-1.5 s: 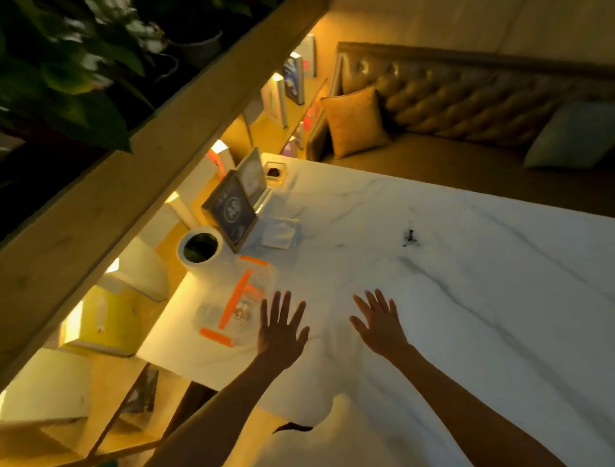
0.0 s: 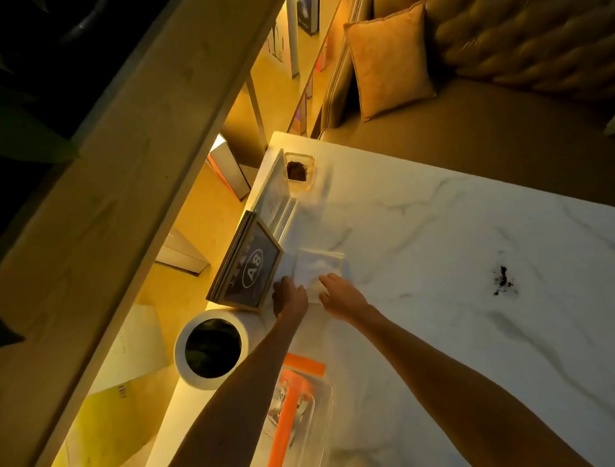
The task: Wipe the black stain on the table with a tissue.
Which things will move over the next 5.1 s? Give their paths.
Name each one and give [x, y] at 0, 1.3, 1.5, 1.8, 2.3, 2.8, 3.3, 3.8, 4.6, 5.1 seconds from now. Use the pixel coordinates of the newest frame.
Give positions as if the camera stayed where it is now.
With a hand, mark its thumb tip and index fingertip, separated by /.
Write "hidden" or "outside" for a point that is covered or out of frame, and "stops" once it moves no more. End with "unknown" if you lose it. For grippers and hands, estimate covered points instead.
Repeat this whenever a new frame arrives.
white folded tissue: [318, 270] [513, 328] [559, 333] outside [578, 243] [523, 254] [529, 292] [513, 293] [529, 274] [520, 256]
left hand: [299, 286]/[293, 284] [519, 337]/[512, 351] [574, 356]/[565, 361] [483, 301]/[465, 276] [443, 297]/[437, 272] stops

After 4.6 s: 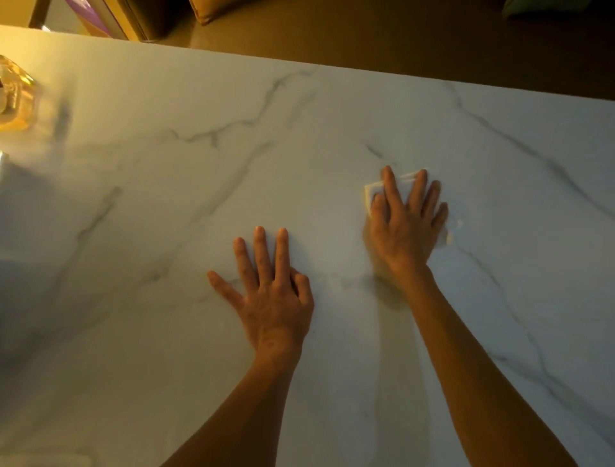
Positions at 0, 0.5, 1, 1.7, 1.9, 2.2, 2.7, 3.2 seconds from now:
white folded tissue: [406, 207] [388, 181] [382, 194] [444, 252] [426, 226] [399, 268] [432, 257] [310, 317]
left hand: [291, 273]/[279, 233] [291, 273]/[277, 233] [291, 273]/[279, 233] [293, 273]/[278, 232] [293, 276]/[280, 234] [291, 276]/[279, 234] [289, 275]/[278, 234] [173, 339]/[90, 308]
right hand: [380, 197]/[389, 174] [361, 179]/[370, 151] [353, 196]/[358, 169] [416, 249]/[424, 222] [408, 207]/[424, 189] [365, 280]/[363, 247] [414, 237]/[427, 216] [289, 302]/[309, 274]

